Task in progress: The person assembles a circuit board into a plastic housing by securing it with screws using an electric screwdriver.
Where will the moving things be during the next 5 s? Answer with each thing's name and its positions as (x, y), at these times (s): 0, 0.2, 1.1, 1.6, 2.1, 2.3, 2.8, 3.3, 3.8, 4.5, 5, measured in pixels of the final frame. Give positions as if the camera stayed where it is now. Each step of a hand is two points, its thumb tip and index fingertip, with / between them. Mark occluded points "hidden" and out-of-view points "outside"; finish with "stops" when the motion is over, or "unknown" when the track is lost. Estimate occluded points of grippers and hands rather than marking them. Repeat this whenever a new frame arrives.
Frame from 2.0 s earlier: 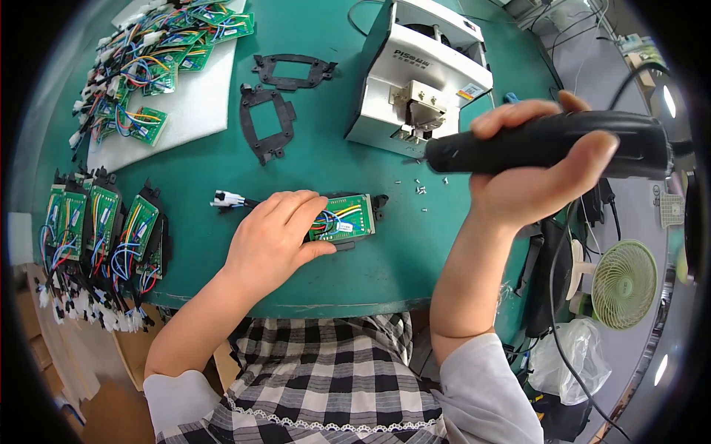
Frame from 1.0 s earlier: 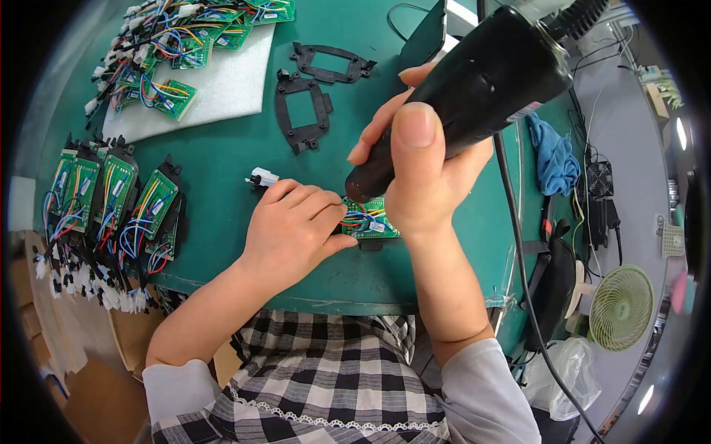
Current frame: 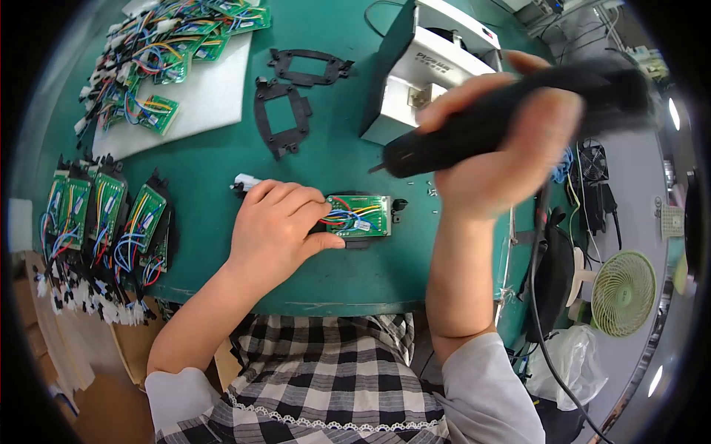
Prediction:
black electric screwdriver: (513, 117) (584, 113) (437, 159) (433, 191) (499, 163) (487, 169) (490, 173) (504, 185) (519, 192) (505, 181) (491, 171)
green circuit board in black housing: (355, 216) (355, 216) (355, 216) (355, 216) (355, 213) (309, 200) (133, 223) stops
black plastic housing frame: (281, 117) (281, 117) (281, 117) (281, 117) (281, 117) (281, 117) (281, 117) (282, 127) (342, 240) stops
green circuit board with wires: (154, 115) (154, 115) (154, 115) (154, 115) (154, 115) (154, 115) (154, 115) (154, 115) (154, 115) (350, 230) (344, 216)
left hand: (332, 235)/(325, 213) (323, 223)/(317, 214) (324, 215)/(318, 210) (322, 214)/(316, 210) (342, 242)/(342, 192) (306, 239)/(289, 193) (245, 156)/(215, 147) (295, 80)/(278, 84) (243, 108)/(265, 85) (345, 258)/(347, 214) (324, 237)/(337, 203)
right hand: (567, 106)/(503, 50) (638, 96)/(582, 57) (413, 188)/(395, 113) (384, 241)/(379, 127) (572, 146)/(515, 107) (553, 147)/(500, 121) (550, 154)/(502, 132) (564, 173)/(522, 145) (575, 186)/(541, 155) (562, 168)/(521, 144) (543, 149)/(503, 133)

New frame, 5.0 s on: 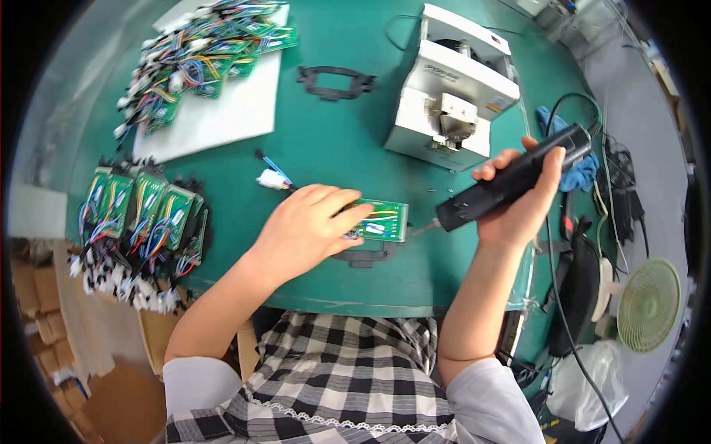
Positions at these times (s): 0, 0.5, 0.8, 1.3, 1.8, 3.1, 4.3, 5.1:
black electric screwdriver: (513, 179) (579, 120) (562, 119) (521, 172) (495, 166) (514, 178) (561, 101) (420, 124)
green circuit board with wires: (374, 221) (366, 224) (360, 220) (369, 238) (369, 238) (375, 230) (382, 234) (382, 234)
left hand: (355, 241)/(367, 208) (345, 249)/(346, 216) (335, 242)/(336, 210) (351, 256)/(355, 227) (349, 257)/(356, 227) (358, 259)/(358, 220) (348, 253)/(349, 221) (354, 252)/(359, 227)
right hand: (562, 153)/(524, 141) (611, 89)/(580, 68) (587, 78)/(556, 71) (533, 164)/(508, 125) (470, 176)/(463, 130) (540, 184)/(501, 124) (590, 68)/(558, 51) (371, 135)/(387, 92)

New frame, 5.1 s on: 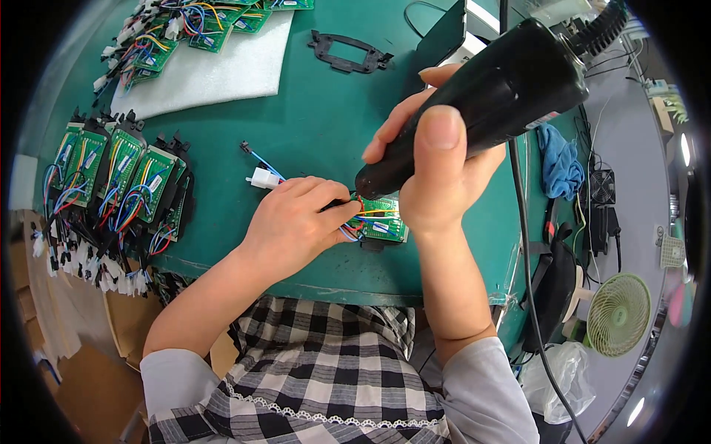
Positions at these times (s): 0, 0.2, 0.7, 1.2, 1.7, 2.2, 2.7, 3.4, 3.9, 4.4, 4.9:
black electric screwdriver: (472, 111) (467, 113) (599, 143) (585, 129) (588, 168) (590, 130) (549, 172) (478, 164) (466, 172) (513, 169) (526, 181)
black plastic housing frame: (374, 224) (374, 224) (374, 224) (374, 224) (374, 224) (374, 224) (374, 224) (374, 224) (374, 224) (387, 213) (136, 181)
green circuit board with wires: (377, 219) (377, 219) (377, 219) (377, 219) (377, 219) (377, 219) (377, 219) (377, 219) (383, 212) (390, 205) (131, 178)
left hand: (345, 234)/(355, 207) (342, 234)/(353, 207) (357, 237)/(349, 210) (352, 223)/(348, 204) (437, 178)/(432, 155) (485, 79)/(486, 54) (349, 220)/(354, 207) (354, 198)/(362, 194) (355, 199)/(365, 198) (361, 231)/(376, 188) (131, 204)/(111, 175)
right hand: (440, 112)/(427, 70) (418, 141)/(403, 77) (653, 144)/(609, 92) (625, 114)/(585, 76) (671, 218)/(631, 113) (641, 126)/(597, 83) (611, 178)/(541, 106) (445, 219)/(428, 108) (455, 214)/(418, 106) (601, 168)/(537, 98) (594, 171)/(549, 127)

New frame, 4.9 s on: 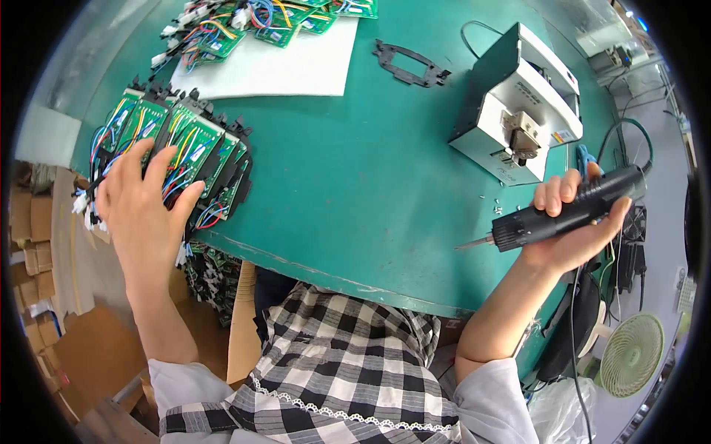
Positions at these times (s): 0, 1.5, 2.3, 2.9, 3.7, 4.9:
black electric screwdriver: (567, 209) (559, 214) (596, 210) (635, 159) (610, 182) (577, 190)
green circuit board with wires: hidden outside (435, 205) (437, 190) (454, 212) (448, 216)
left hand: (187, 174)/(172, 143) (226, 31)/outside (411, 232)/(407, 189) (402, 219)/(393, 180) (414, 237)/(413, 199) (416, 244)/(414, 210)
right hand: (627, 206)/(592, 160) (608, 210)/(578, 174) (640, 228)/(620, 177) (647, 132)/(633, 123) (632, 161)/(607, 139) (569, 198)/(547, 148)

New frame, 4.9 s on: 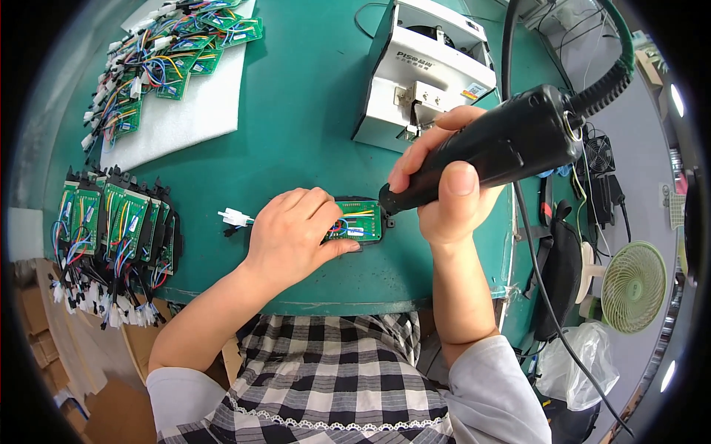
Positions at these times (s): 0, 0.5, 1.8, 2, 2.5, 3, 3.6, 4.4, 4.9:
black electric screwdriver: (483, 150) (567, 107) (483, 203) (495, 175) (546, 93) (436, 112) (421, 114) (436, 121) (409, 121)
left hand: (349, 249)/(334, 217) (333, 247)/(332, 212) (331, 242)/(327, 203) (331, 242)/(326, 207) (337, 247)/(335, 215) stops
right hand: (460, 168)/(442, 113) (615, 93)/(564, 43) (464, 241)/(450, 147) (518, 182)/(484, 123) (577, 54)/(535, 39) (405, 92)/(400, 68) (372, 118)/(385, 80) (449, 108)/(415, 70) (372, 145)/(372, 90)

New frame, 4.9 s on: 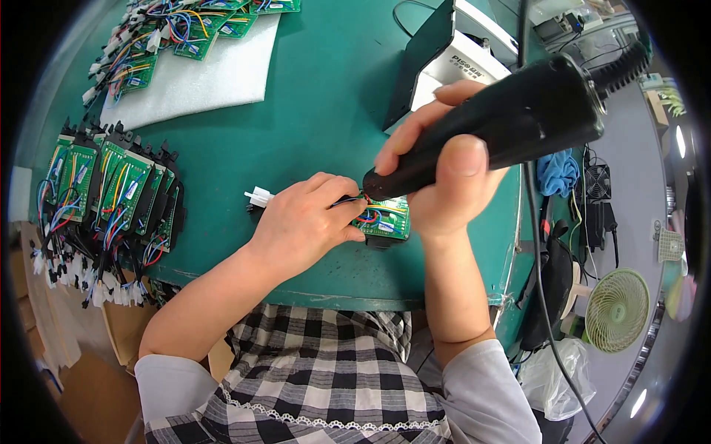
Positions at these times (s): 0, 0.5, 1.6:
black electric screwdriver: (487, 128) (587, 144) (483, 187)
left hand: (354, 238)/(360, 206) (357, 229)/(362, 204) (348, 210)/(358, 201)
right hand: (473, 144)/(440, 87) (636, 131)/(594, 99) (460, 228)/(444, 129)

